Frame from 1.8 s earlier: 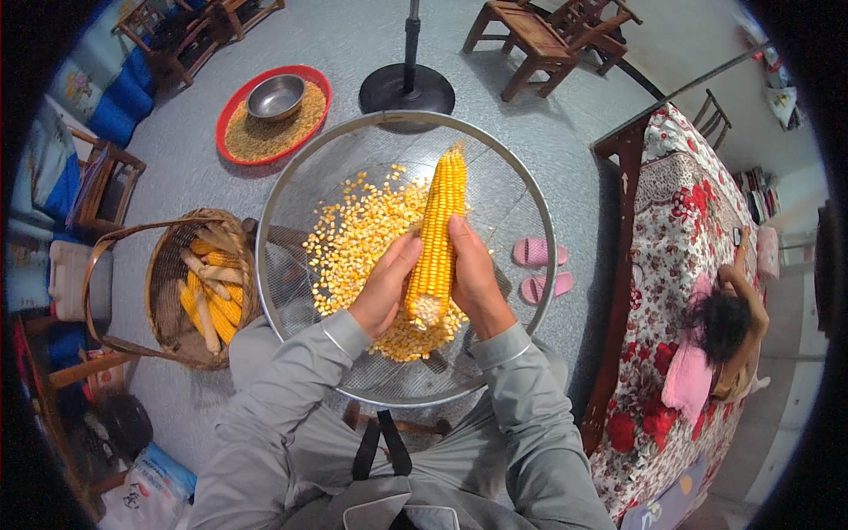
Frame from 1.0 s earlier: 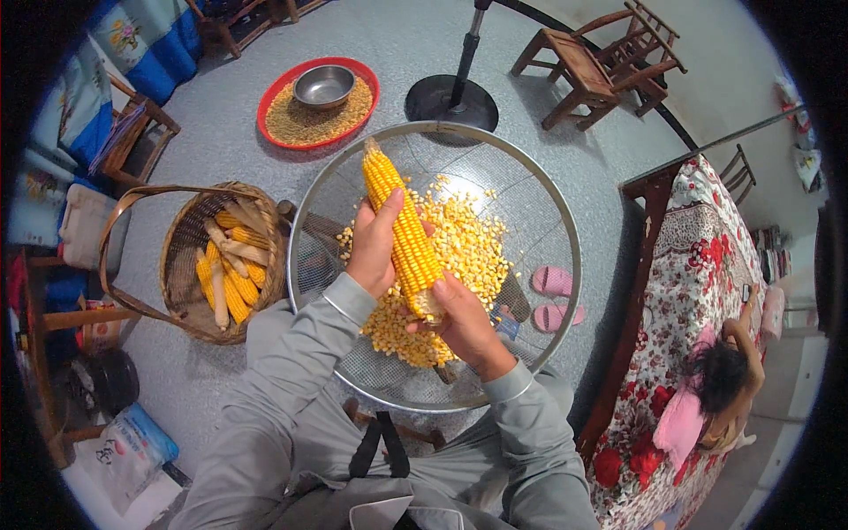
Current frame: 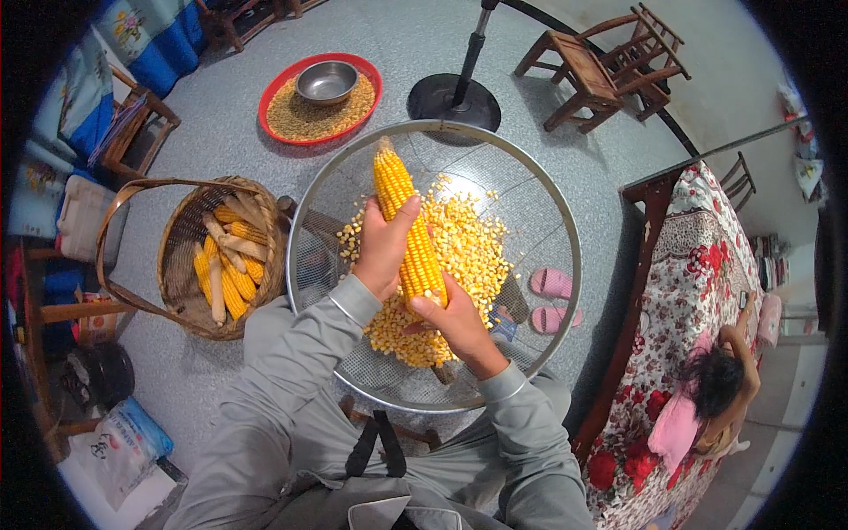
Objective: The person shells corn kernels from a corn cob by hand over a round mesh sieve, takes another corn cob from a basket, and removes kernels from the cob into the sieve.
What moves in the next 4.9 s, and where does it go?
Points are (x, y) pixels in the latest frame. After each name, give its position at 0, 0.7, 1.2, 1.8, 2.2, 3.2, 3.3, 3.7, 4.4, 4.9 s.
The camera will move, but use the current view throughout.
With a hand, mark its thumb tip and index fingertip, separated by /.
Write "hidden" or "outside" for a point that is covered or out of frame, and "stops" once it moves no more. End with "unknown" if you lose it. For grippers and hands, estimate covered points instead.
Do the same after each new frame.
left hand: (414, 199)/(407, 196) (426, 208)/(413, 199) (414, 197)/(410, 193) (420, 201)/(414, 196) (427, 206)/(417, 198) (425, 203)/(417, 196) (423, 203)/(417, 196) (420, 202)/(416, 198) (425, 203)/(418, 197) (438, 215)/(427, 202)

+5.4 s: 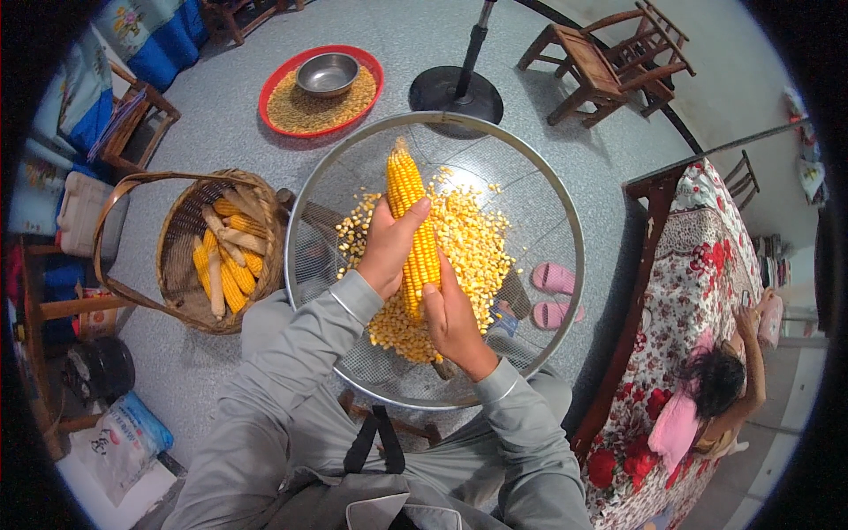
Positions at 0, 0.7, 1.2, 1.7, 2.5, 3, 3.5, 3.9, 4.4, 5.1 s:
left hand: (426, 203)/(420, 196) (430, 206)/(416, 194) (430, 204)/(421, 192) (415, 193)/(405, 184) (388, 179)/(396, 185) (402, 185)/(410, 194) (412, 188)/(413, 191) (414, 190)/(413, 191) (422, 195)/(418, 193) (420, 195)/(417, 194)
right hand: (431, 288)/(433, 253) (417, 288)/(431, 252) (424, 288)/(438, 246) (423, 276)/(431, 246) (428, 281)/(437, 246) (433, 269)/(418, 258) (429, 276)/(417, 258) (429, 276)/(417, 260) (429, 277)/(418, 262) (417, 287)/(416, 265)

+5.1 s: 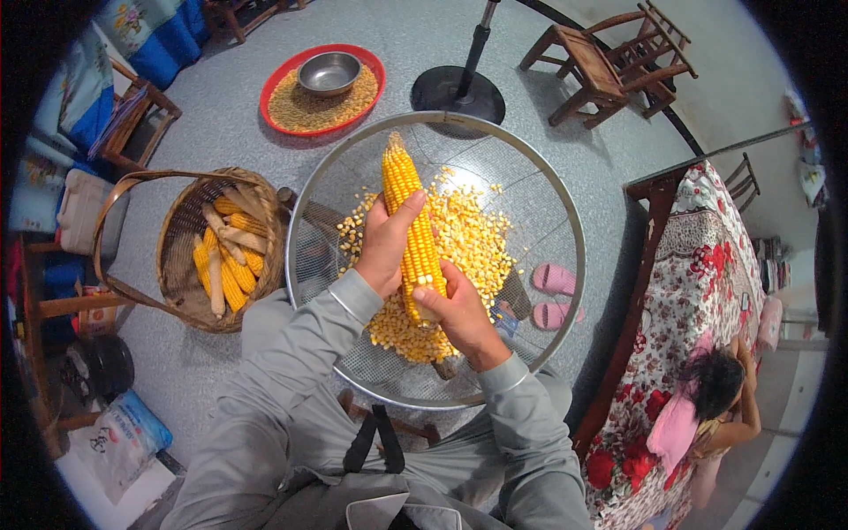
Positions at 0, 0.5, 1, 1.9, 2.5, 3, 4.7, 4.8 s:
yellow corn cob: (413, 232) (415, 233) (412, 232) (419, 236) (418, 234) (419, 236) stops
right hand: (417, 287)/(416, 265) (415, 287)/(420, 265) (418, 283)/(420, 259) (423, 287)/(415, 260) (426, 283)/(418, 256) (422, 289)/(418, 258) (426, 287)/(422, 267) (434, 284)/(425, 264)

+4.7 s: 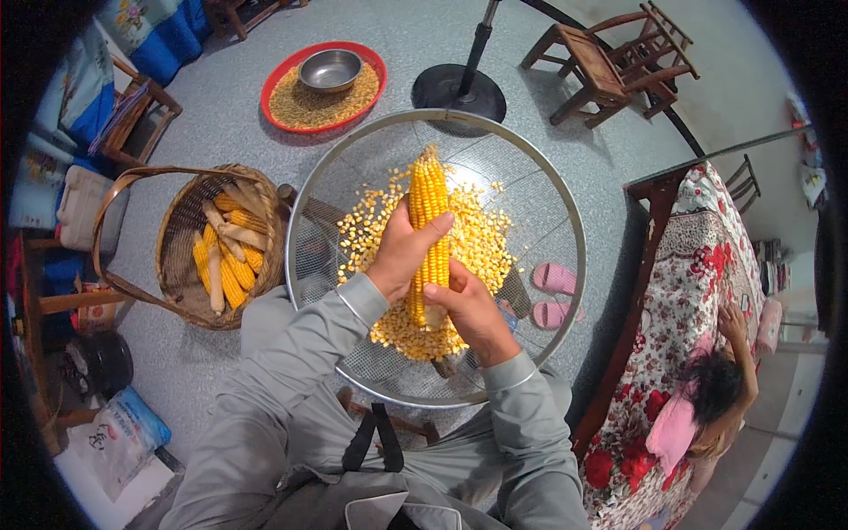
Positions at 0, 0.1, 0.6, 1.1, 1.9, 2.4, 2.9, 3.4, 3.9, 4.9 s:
left hand: (447, 211)/(441, 202) (437, 203)/(436, 202) (441, 210)/(436, 207) (445, 210)/(440, 206) (444, 209)/(441, 206) (440, 206)/(436, 202) (461, 224)/(447, 201) (442, 208)/(433, 198) stops

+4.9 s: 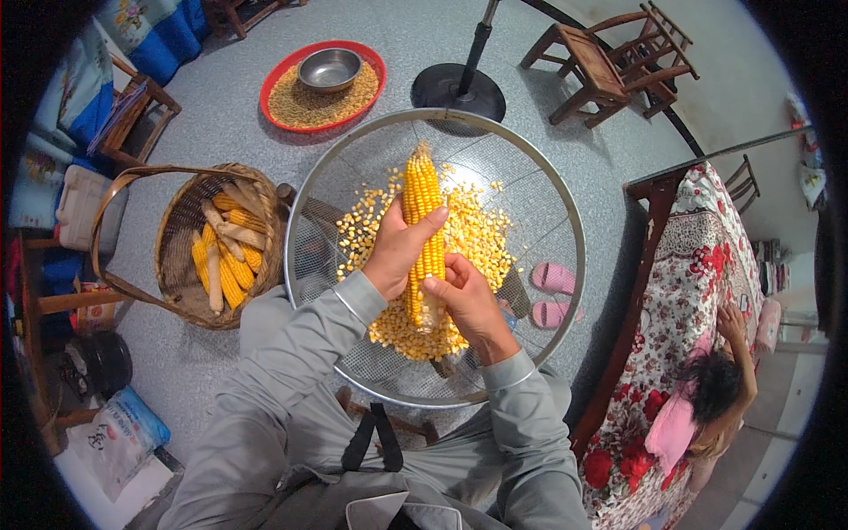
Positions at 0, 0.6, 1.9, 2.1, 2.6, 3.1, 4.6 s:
left hand: (442, 209)/(433, 201) (445, 212)/(437, 201) (439, 203)/(435, 197) (439, 202)/(433, 198) (444, 207)/(435, 198) (454, 219)/(444, 199) (418, 192)/(428, 192)
right hand: (429, 277)/(427, 258) (423, 286)/(428, 267) (450, 272)/(437, 251) (439, 271)/(436, 251) (431, 273)/(433, 253) (421, 281)/(432, 263) (472, 244)/(459, 235)

